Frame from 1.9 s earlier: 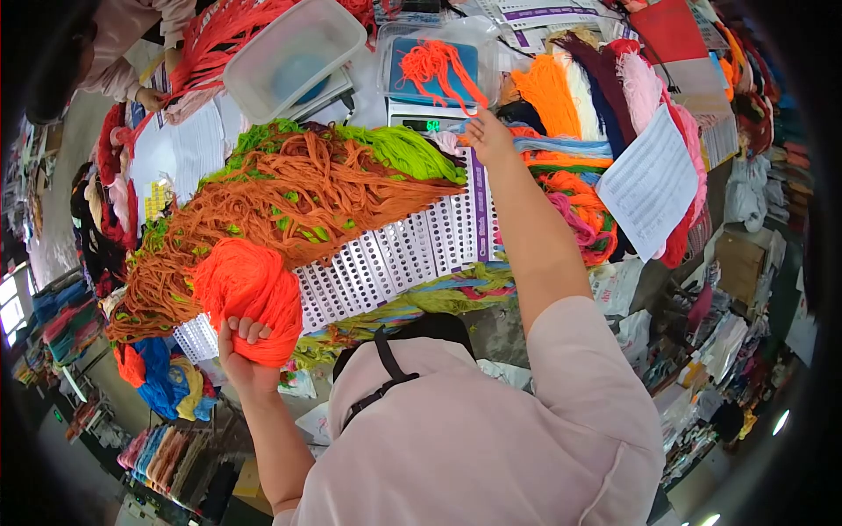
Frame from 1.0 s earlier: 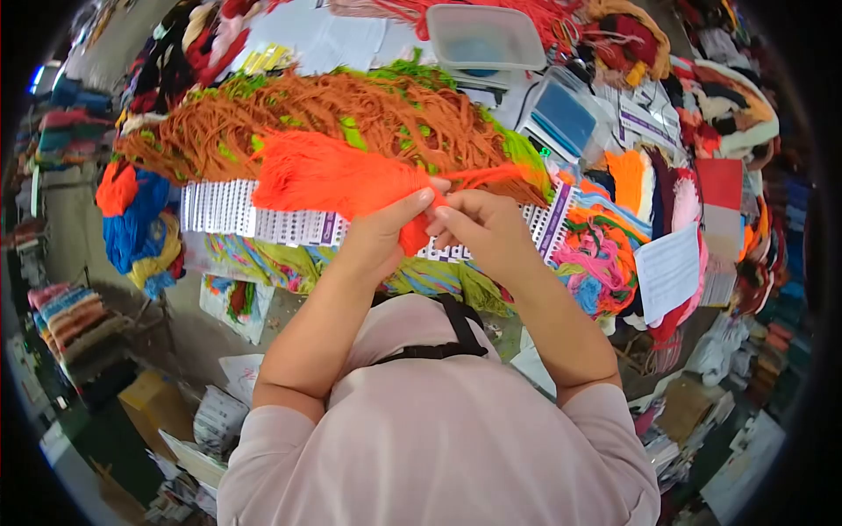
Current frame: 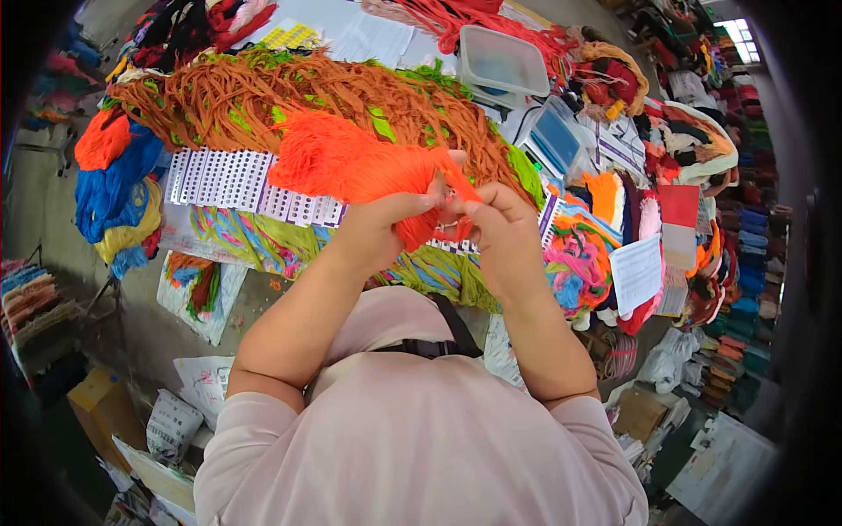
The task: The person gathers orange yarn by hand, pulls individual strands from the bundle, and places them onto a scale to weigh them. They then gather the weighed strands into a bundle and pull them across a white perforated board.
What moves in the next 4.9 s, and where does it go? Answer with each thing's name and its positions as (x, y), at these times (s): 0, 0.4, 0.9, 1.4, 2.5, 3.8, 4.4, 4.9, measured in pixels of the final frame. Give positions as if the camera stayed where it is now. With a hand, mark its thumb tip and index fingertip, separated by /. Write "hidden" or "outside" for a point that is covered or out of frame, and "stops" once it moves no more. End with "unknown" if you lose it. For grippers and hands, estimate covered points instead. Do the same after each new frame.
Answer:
large neon orange yarn bundle: (362, 171) (339, 184) (342, 176) (354, 170) (365, 160) (267, 160) (493, 138) (465, 156)
small bunch of neon orange yarn strands: (460, 184) (493, 171) hidden hidden (441, 174) (587, 226) (679, 171) (580, 129)
left hand: (434, 186)/(454, 150) (372, 166)/(405, 155) (345, 159)/(366, 145) (375, 150)/(446, 131) (417, 178)/(439, 133) (125, 105)/(134, 89) (476, 88)/(468, 98) (441, 148)/(449, 158)
right hand: (463, 204)/(456, 204) (556, 141)/(535, 133) (421, 172)/(427, 184) (428, 202)/(431, 191) (452, 184)/(448, 184) (668, 251)/(667, 252) (740, 169)/(735, 163) (617, 139)/(613, 142)

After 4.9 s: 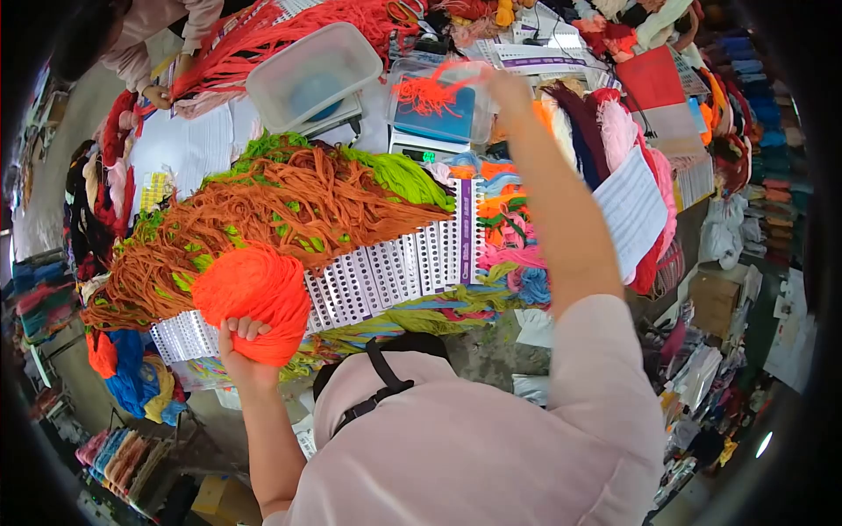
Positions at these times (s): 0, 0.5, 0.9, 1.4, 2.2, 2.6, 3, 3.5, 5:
large neon orange yarn bundle: (255, 299) (265, 289) (263, 290) (242, 307) (148, 440) (137, 434) (142, 415) (180, 380) (211, 300)
small bunch of neon orange yarn strands: (434, 91) (435, 102) (434, 100) (435, 103) (165, 410) (146, 409) (157, 402) (300, 282) (439, 98)
left hand: (225, 320)/(231, 329) (229, 312)/(233, 313) (230, 320)/(234, 318) (210, 345)/(217, 337) (131, 426)/(123, 417) (129, 435)/(130, 413) (155, 431)/(145, 393) (133, 401)/(138, 399) (167, 326)/(171, 330)
right hand: (489, 71)/(487, 77) (484, 151)/(478, 154) (476, 138)/(471, 145) (489, 134)/(488, 140) (161, 429)/(152, 418) (158, 433)/(157, 428) (166, 421)/(169, 421) (391, 238)/(389, 250) (475, 138)/(472, 140)

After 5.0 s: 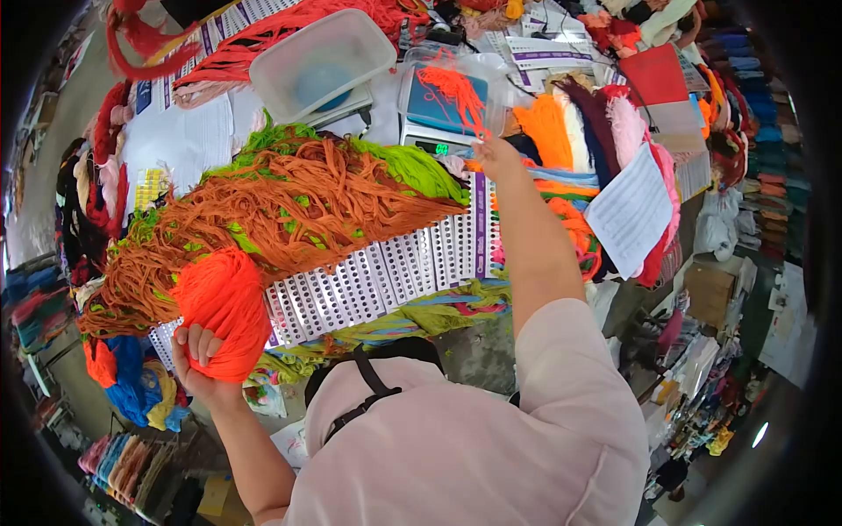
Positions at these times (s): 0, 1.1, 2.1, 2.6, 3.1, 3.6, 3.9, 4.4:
large neon orange yarn bundle: (224, 308) (222, 313) (148, 465) (154, 435) (187, 383) (166, 363) (224, 339) (246, 299)
small bunch of neon orange yarn strands: (454, 89) (456, 91) (294, 245) (171, 427) (413, 247) (562, 229) (591, 109) (464, 91)
left hand: (176, 340)/(181, 344) (191, 343)/(197, 336) (142, 475)/(138, 431) (168, 450)/(161, 402) (114, 410)/(113, 411) (96, 393)/(88, 370) (165, 351)/(173, 361) (217, 315)/(222, 327)
right hand: (490, 131)/(486, 132) (495, 124)/(491, 133) (179, 453)/(168, 448) (182, 431)/(185, 429) (573, 206)/(571, 217) (684, 174)/(681, 177) (748, 56)/(732, 40) (497, 115)/(490, 117)

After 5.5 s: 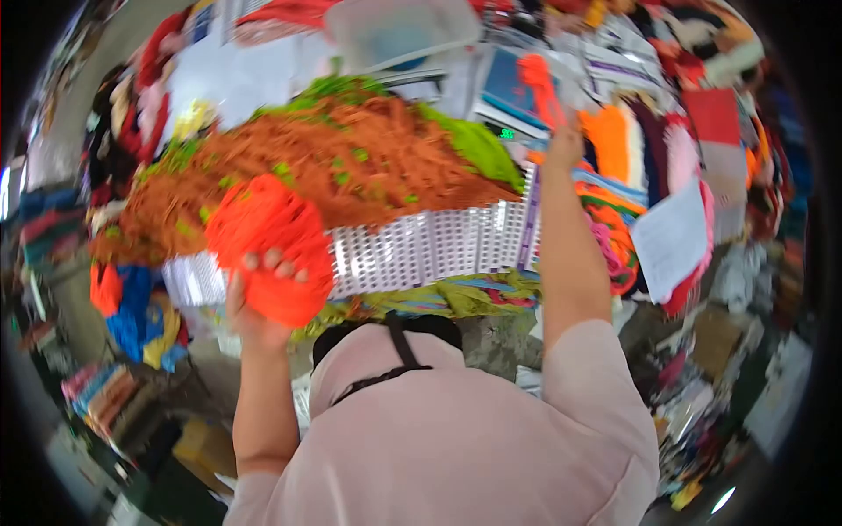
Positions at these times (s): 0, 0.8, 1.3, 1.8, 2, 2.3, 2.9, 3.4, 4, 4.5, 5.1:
large neon orange yarn bundle: (271, 245) (159, 383) (155, 374) (158, 364) (161, 364) (222, 311) (174, 299) (266, 254) (279, 244) (281, 242) (218, 279)
small bunch of neon orange yarn strands: (539, 84) (406, 167) (210, 335) (199, 332) (221, 342) (472, 196) (637, 222) (614, 68) (540, 89) (539, 89) (528, 93)
left hand: (234, 277)/(248, 268) (150, 372)/(161, 356) (170, 391)/(173, 352) (178, 386)/(168, 335) (181, 395)/(210, 368) (119, 341)/(126, 355) (104, 322)/(99, 307) (237, 264)/(245, 247) (241, 259)/(250, 244) (252, 258)/(261, 245) (208, 290)/(215, 278)
right hand: (560, 127)/(559, 131) (203, 384)/(188, 369) (195, 381)/(199, 376) (194, 365)/(197, 365) (222, 368)/(228, 362) (628, 157)/(630, 171) (749, 171)/(746, 172) (715, 46)/(709, 39) (566, 149)/(557, 151) (564, 133)/(556, 138) (543, 112)/(537, 120)

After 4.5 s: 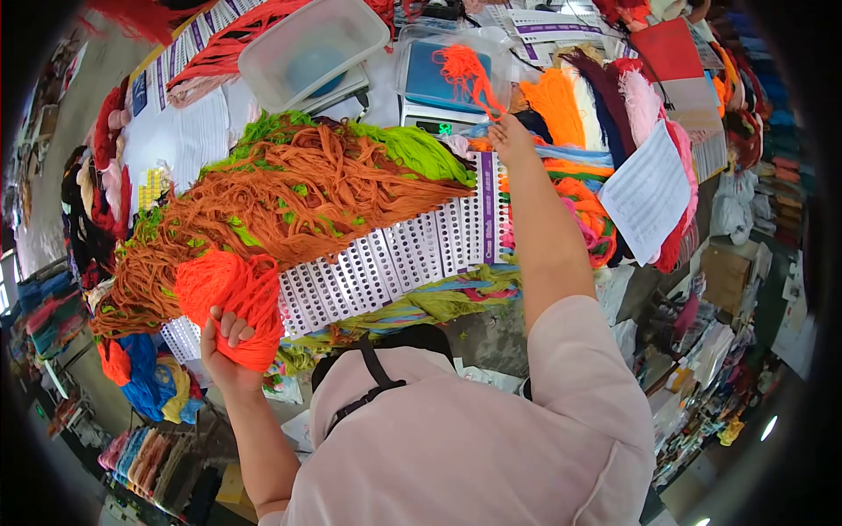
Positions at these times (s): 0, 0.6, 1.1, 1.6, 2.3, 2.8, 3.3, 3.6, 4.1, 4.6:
large neon orange yarn bundle: (230, 302) (182, 349) (152, 455) (161, 469) (164, 445) (208, 382) (181, 356) (194, 337) (224, 311) (237, 300)
small bunch of neon orange yarn strands: (467, 72) (438, 85) (190, 398) (188, 409) (185, 424) (404, 225) (611, 186) (598, 58) (457, 69) (456, 72)
left hand: (210, 322)/(213, 310) (178, 360)/(179, 349) (146, 451)/(132, 446) (158, 472)/(154, 455) (186, 463)/(161, 423) (135, 432)/(117, 417) (122, 381)/(110, 363) (144, 352)/(137, 342) (201, 332)/(198, 323) (211, 327)/(210, 313)
right hand: (503, 112)/(498, 118) (458, 101)/(455, 111) (183, 421)/(180, 409) (191, 459)/(186, 454) (183, 449)/(183, 445) (569, 141)/(563, 145) (702, 122)/(702, 130) unknown

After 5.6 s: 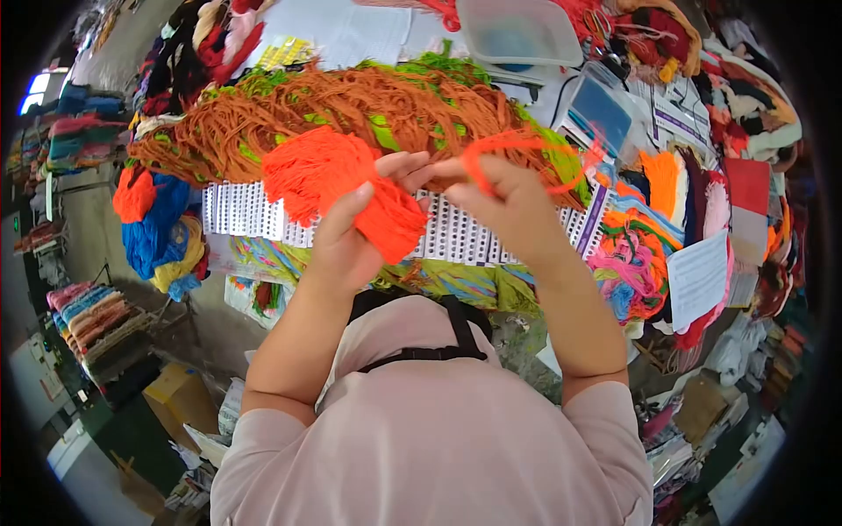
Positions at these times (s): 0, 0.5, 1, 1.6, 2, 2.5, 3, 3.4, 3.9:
large neon orange yarn bundle: (342, 184) (209, 253) (183, 268) (188, 275) (180, 283) (196, 277) (189, 273) (215, 246) (255, 231)
small bunch of neon orange yarn strands: (520, 145) (261, 239) (238, 292) (270, 222) (251, 307) (252, 283) (253, 259) (255, 238) (325, 222)
left hand: (364, 184)/(408, 154) (222, 255)/(259, 220) (201, 297)/(227, 263) (189, 269)/(183, 250) (180, 278)/(176, 253) (194, 263)/(194, 235) (196, 268)/(210, 225) (235, 260)/(266, 198) (314, 245)/(339, 174)
right hand: (465, 185)/(454, 171) (268, 254)/(268, 258) (260, 274)/(268, 277) (237, 195)/(246, 198) (262, 254)/(273, 263) (257, 256)/(266, 246) (255, 272)/(261, 265) (264, 253)/(271, 252) (345, 238)/(347, 244)

